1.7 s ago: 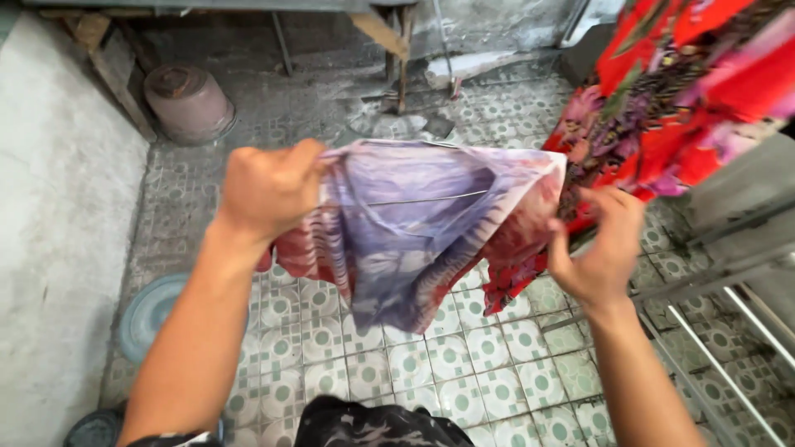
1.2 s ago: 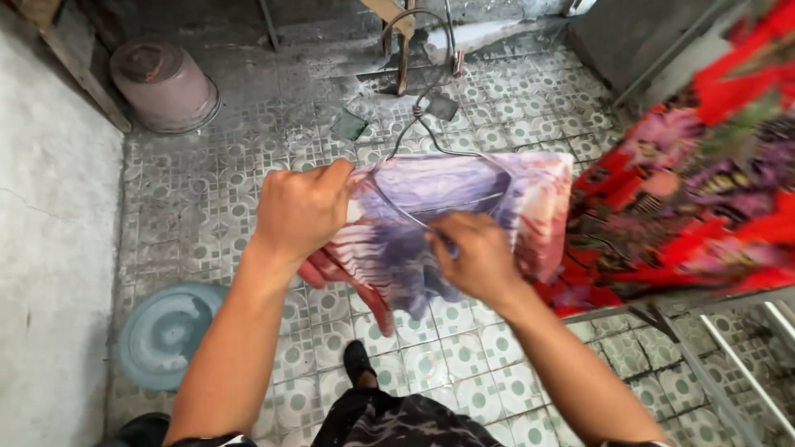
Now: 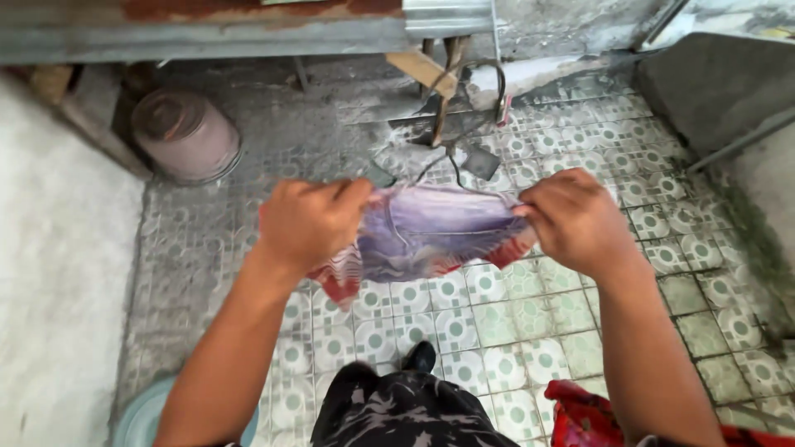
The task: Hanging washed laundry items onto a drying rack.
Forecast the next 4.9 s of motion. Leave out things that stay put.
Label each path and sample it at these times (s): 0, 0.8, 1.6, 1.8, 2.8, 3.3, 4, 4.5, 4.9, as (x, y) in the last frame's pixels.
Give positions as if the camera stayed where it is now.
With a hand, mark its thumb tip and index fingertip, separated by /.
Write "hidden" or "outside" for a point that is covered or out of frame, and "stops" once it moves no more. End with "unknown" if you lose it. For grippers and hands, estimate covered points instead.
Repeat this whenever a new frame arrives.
purple and red tie-dye shirt: (416, 236) (476, 103) (709, 119) (737, 105) hidden hidden outside outside hidden
wire hanger: (447, 168) (517, 14) outside outside hidden hidden hidden hidden hidden
left hand: (360, 193)/(354, 200) (440, 24)/(433, 13) outside outside outside unknown
right hand: (517, 209)/(525, 200) (547, 29)/(561, 34) outside outside unknown

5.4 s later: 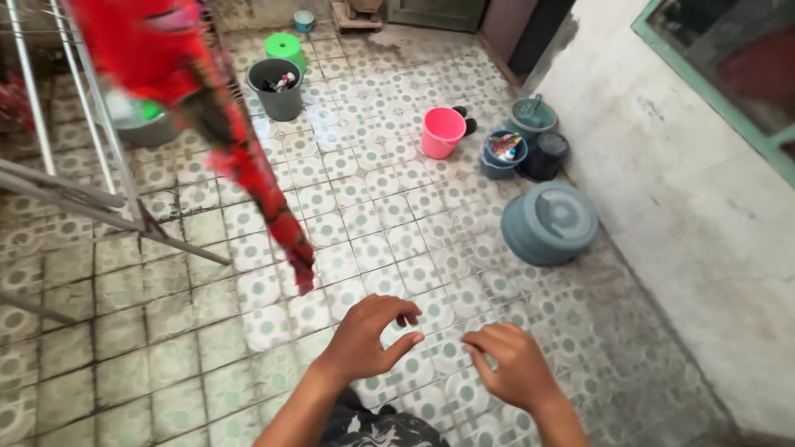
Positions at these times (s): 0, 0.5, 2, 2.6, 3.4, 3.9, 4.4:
small maroon cloth: hidden hidden hidden hidden hidden (206, 138) (203, 92)
left hand: (420, 335)/(414, 316) (458, 153)/(455, 129) outside outside (253, 49)/(251, 53) unknown
right hand: (468, 344)/(467, 338) (521, 184)/(519, 178) outside outside (220, 110)/(216, 118) (215, 135)/(209, 138) (216, 90)/(212, 90)

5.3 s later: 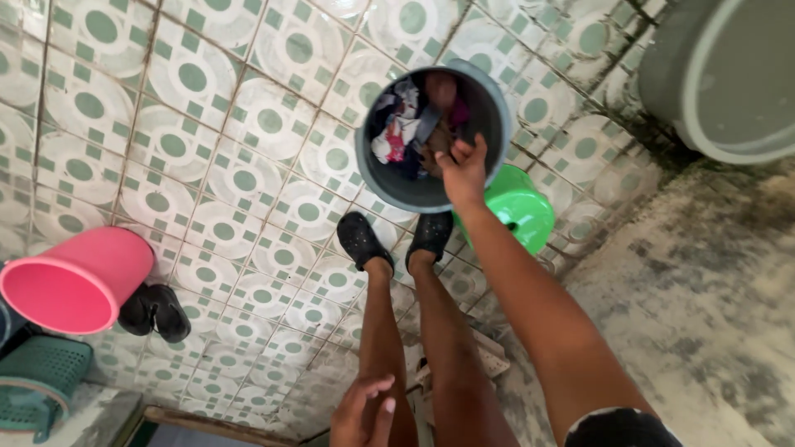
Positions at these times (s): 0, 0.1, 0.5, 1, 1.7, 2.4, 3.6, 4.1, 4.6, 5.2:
left hand: (387, 396)/(384, 381) (381, 403)/(377, 393) (363, 419)/(364, 414) outside unknown
right hand: (441, 152)/(476, 130) (432, 160)/(470, 137) (425, 163)/(443, 163) outside unknown

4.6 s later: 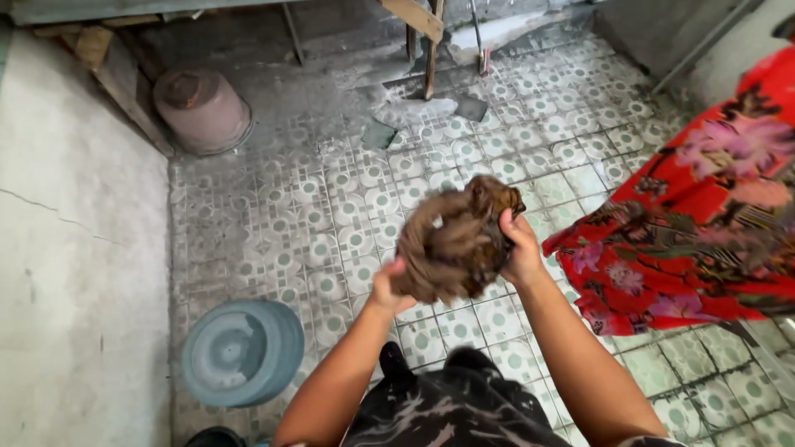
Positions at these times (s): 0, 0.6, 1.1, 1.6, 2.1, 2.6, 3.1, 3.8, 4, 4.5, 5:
brown patterned garment: (455, 242) (415, 84) outside outside (382, 3) (400, 10) outside outside outside outside outside
left hand: (409, 267)/(438, 238) (346, 89)/(371, 90) outside outside outside outside outside outside outside outside outside
right hand: (502, 215)/(478, 206) (456, 60)/(451, 72) (467, 6)/(457, 14) outside/(464, 4) (443, 54)/(441, 53) (425, 18)/(427, 28) outside outside outside outside outside

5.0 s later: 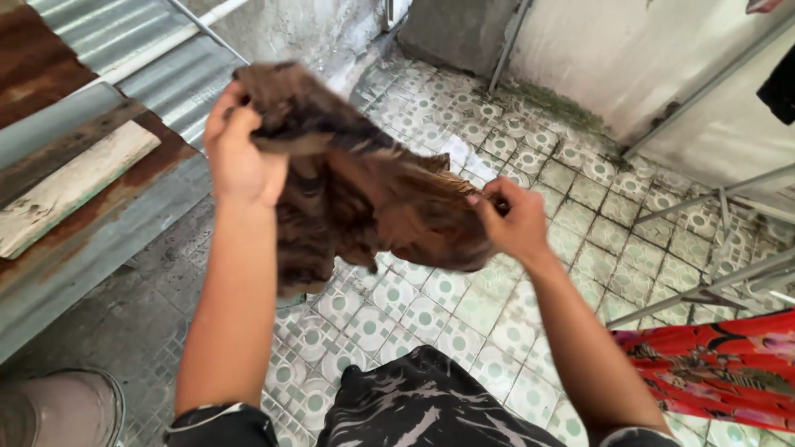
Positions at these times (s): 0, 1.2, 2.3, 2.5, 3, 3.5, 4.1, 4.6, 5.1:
brown patterned garment: (360, 192) (427, 276) (438, 260) (433, 255) (418, 264) (420, 237) (352, 204) (376, 190) (481, 206)
left hand: (258, 116)/(254, 79) (426, 216)/(450, 208) (378, 227)/(384, 213) (377, 221)/(380, 208) (404, 215)/(369, 210) (372, 191)/(363, 182) (328, 172)/(321, 155) (319, 144)/(317, 144) (413, 155)/(416, 149)
right hand: (473, 197)/(484, 201) (480, 214)/(472, 183) (470, 198)/(472, 202) (491, 194)/(491, 198) (480, 217)/(486, 231) (443, 165)/(451, 172) (417, 127)/(422, 129) (472, 116)/(476, 116) (564, 145)/(565, 142)

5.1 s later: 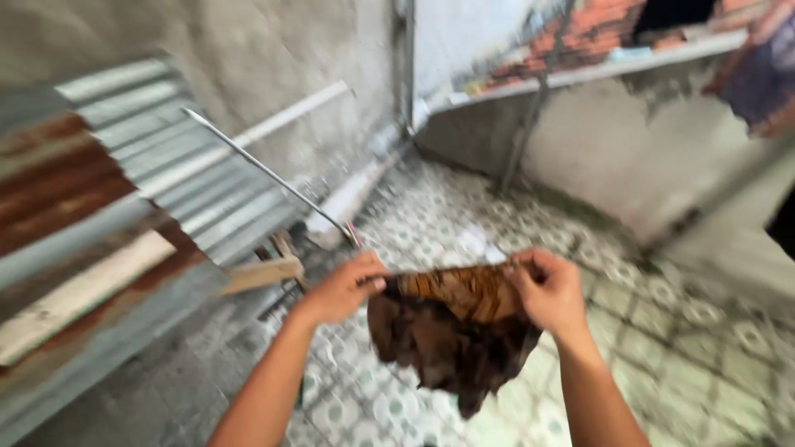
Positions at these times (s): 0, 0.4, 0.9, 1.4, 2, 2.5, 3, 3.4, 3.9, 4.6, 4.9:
brown patterned garment: (450, 329) (469, 317) (429, 295) (330, 246) (348, 217) (377, 220) (357, 235) (341, 233) (365, 242) (417, 217) (388, 218)
wire hanger: hidden hidden hidden hidden (492, 30) (445, 95) (384, 171) (317, 165) (352, 159) (416, 127) (335, 111)
left hand: (381, 288)/(384, 280) (415, 275)/(392, 275) (387, 235)/(402, 233) (318, 217)/(326, 181) (313, 173)/(311, 127) (353, 184)/(352, 149) (345, 182)/(324, 180) (272, 183)/(280, 167) (309, 180)/(321, 159) (352, 197)/(340, 194) (278, 162)/(268, 169)
right hand: (510, 268)/(510, 265) (515, 248)/(518, 248) (526, 159)/(501, 154) outside (560, 5)/(550, 11) (500, 48)/(494, 57) (381, 215)/(363, 191) (433, 171)/(431, 162) (419, 184)/(419, 166) (447, 130)/(449, 129) (504, 176)/(513, 178)

